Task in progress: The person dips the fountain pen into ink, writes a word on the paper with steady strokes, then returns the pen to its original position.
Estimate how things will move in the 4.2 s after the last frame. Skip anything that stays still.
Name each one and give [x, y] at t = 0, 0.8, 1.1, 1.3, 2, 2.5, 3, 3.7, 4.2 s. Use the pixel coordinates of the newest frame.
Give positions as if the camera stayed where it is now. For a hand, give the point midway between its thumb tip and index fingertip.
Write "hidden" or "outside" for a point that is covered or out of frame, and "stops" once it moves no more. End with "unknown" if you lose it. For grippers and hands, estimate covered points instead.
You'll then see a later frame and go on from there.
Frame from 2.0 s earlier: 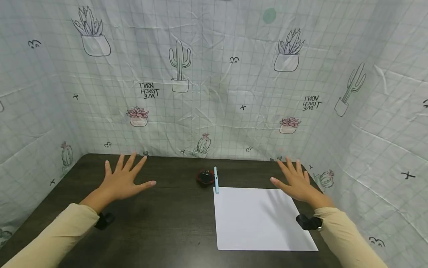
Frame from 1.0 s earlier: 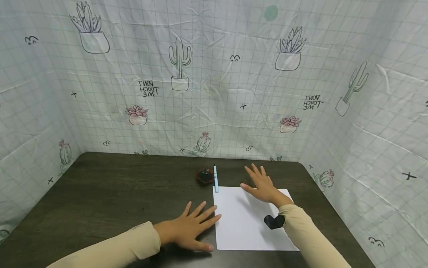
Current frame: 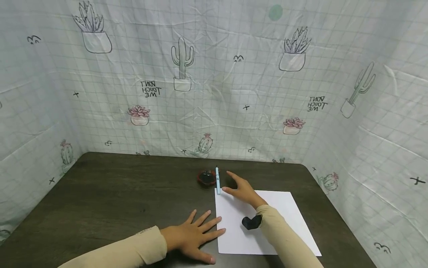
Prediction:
light blue fountain pen: [218, 181] [218, 181] [218, 181] [218, 180] [221, 177] [222, 179] [225, 177] [236, 169] [238, 172]

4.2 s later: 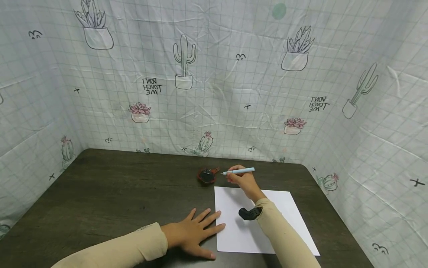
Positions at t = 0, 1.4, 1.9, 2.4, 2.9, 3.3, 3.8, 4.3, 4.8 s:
light blue fountain pen: [239, 171] [225, 172] [223, 172] stops
right hand: [235, 172] [223, 175] [221, 175] stops

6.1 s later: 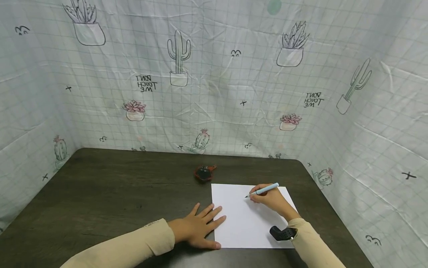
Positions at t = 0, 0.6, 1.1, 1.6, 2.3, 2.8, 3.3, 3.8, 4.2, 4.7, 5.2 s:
light blue fountain pen: [263, 191] [260, 193] [260, 194] [263, 194] [272, 195] [276, 195] [275, 195] [275, 195] [272, 189] [265, 186] [265, 189]
right hand: [257, 194] [254, 198] [254, 199] [257, 199] [266, 199] [269, 199] [269, 199] [269, 199] [265, 192] [260, 190] [260, 192]

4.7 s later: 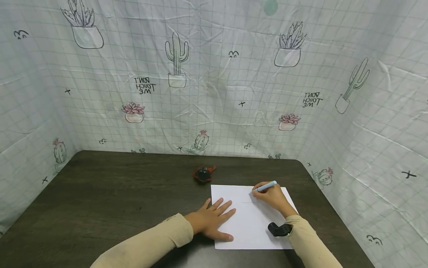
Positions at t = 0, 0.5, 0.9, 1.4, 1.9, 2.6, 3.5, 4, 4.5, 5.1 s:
light blue fountain pen: [265, 187] [265, 189] [266, 192] [266, 196] [266, 203] [265, 212] [270, 205] [265, 210] [269, 199] [266, 198]
right hand: [259, 191] [260, 192] [260, 195] [261, 199] [261, 205] [258, 214] [262, 207] [257, 214] [262, 201] [260, 201]

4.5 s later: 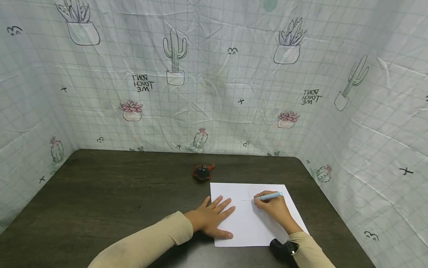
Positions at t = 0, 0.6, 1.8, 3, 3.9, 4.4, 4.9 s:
light blue fountain pen: [268, 197] [266, 196] [264, 210] [267, 199] [276, 207] [281, 210] [282, 209]
right hand: [261, 199] [260, 198] [256, 212] [261, 201] [269, 209] [273, 213] [272, 208]

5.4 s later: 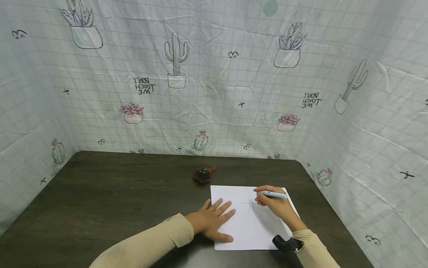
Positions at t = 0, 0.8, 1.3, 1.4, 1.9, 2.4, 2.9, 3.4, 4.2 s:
light blue fountain pen: [274, 194] [260, 187] [260, 185] [258, 185] [239, 177] [228, 175] [225, 176] [222, 175] [221, 175]
right hand: [262, 192] [266, 175] [264, 177] [262, 179] [245, 176] [234, 173] [232, 174] [228, 173] [227, 172]

